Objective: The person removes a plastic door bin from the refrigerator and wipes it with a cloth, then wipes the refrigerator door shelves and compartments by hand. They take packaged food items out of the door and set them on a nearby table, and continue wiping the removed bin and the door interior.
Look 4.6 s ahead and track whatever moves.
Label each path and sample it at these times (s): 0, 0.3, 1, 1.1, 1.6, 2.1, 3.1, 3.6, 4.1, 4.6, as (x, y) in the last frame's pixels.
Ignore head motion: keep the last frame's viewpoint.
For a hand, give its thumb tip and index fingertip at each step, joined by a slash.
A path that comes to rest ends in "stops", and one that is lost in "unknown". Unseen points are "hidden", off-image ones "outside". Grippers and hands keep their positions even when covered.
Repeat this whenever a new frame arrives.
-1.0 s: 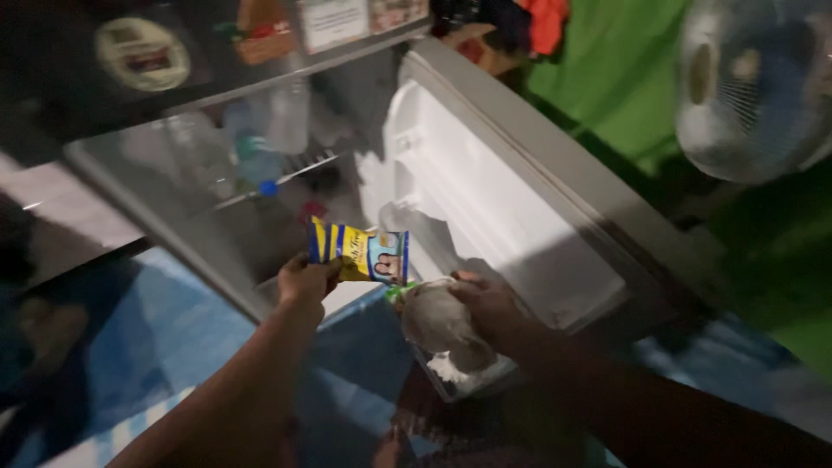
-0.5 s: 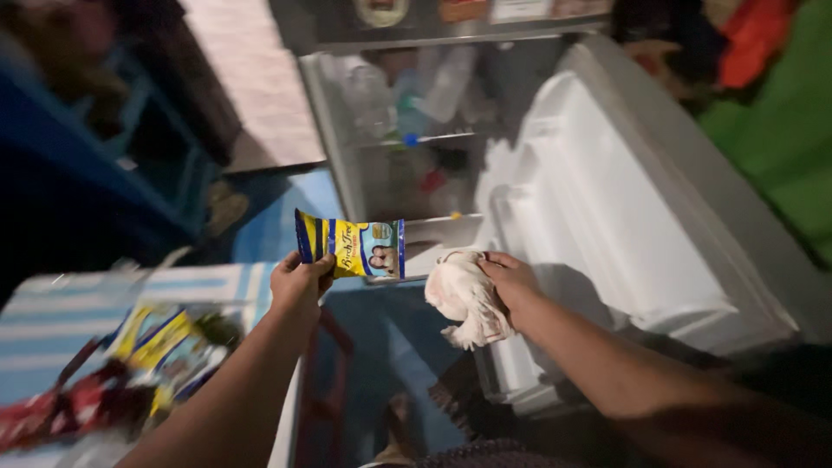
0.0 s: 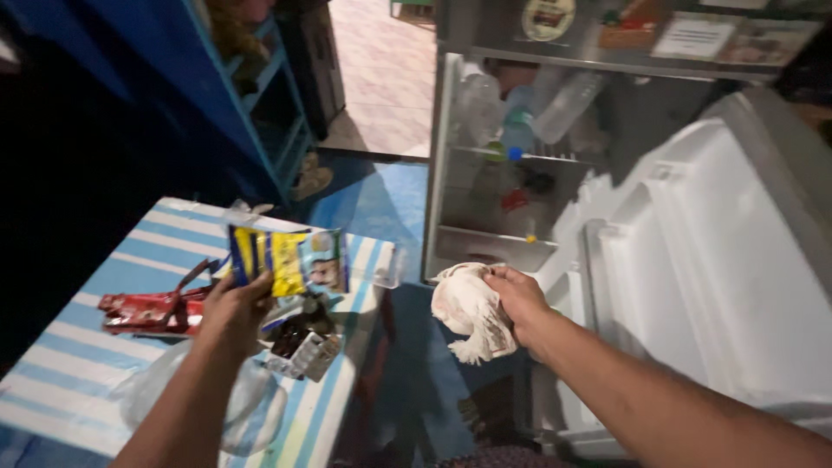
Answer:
yellow and blue Birch Tree packet: (289, 261) (211, 340) (229, 365) stops
off-white cloth: (473, 311) (461, 318) (545, 333) (566, 342) (580, 406) (569, 410) (558, 400) (512, 328) (485, 345) (607, 239)
clear plastic door bin: (588, 283) (588, 283) (588, 283) (588, 283) (588, 283) (588, 283) (542, 271) (530, 248) (510, 262) (525, 303)
left hand: (268, 270)/(264, 265) (193, 360)/(193, 352) (293, 283)/(287, 247) (374, 271)/(377, 238) (520, 327)/(522, 320) (563, 387)/(556, 384) (510, 300)/(506, 297) (499, 244)/(512, 276) (485, 243)/(493, 273) (503, 264)/(504, 276)
right hand: (485, 273)/(479, 273) (475, 283)/(469, 280) (577, 309)/(578, 303) (605, 321)/(605, 315) (626, 385)/(615, 378) (619, 395)/(609, 389) (610, 373)/(603, 362) (509, 324)/(503, 291) (477, 343)/(475, 321) (585, 236)/(589, 208)

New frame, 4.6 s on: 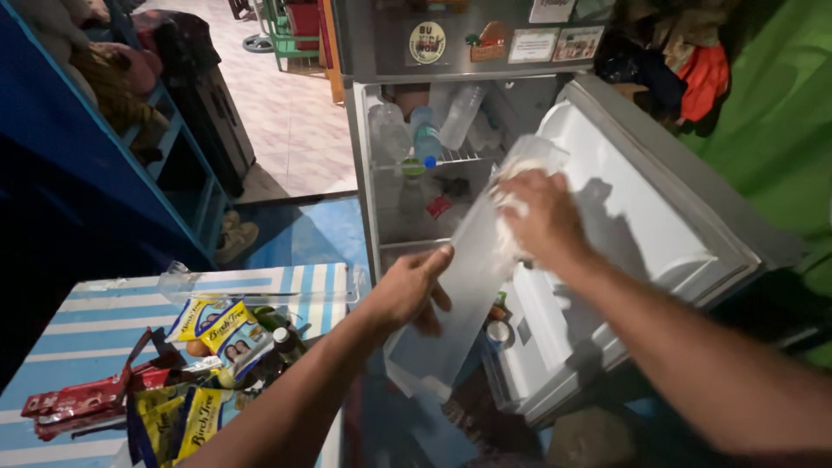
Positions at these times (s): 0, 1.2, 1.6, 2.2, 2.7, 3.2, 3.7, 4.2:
off-white cloth: (520, 208) (557, 220) (494, 269) (501, 271) (607, 184) (582, 205) (599, 238) (474, 264)
clear plastic door bin: (473, 266) (496, 268) (483, 221) (492, 242) (489, 264) (504, 265) (491, 278) (495, 216)
left hand: (446, 246)/(450, 262) (468, 259)/(463, 260) (454, 243)/(464, 235) (453, 257)/(460, 248) (438, 275)/(451, 264) (464, 270)/(467, 246) (455, 286)/(448, 270) (460, 220)/(453, 237)
right hand: (503, 210)/(500, 187) (551, 197)/(556, 180) (520, 236)/(489, 234) (521, 235)/(493, 232) (633, 142)/(598, 146) (582, 172)/(640, 157) (592, 204)/(597, 190) (476, 279)/(469, 256)

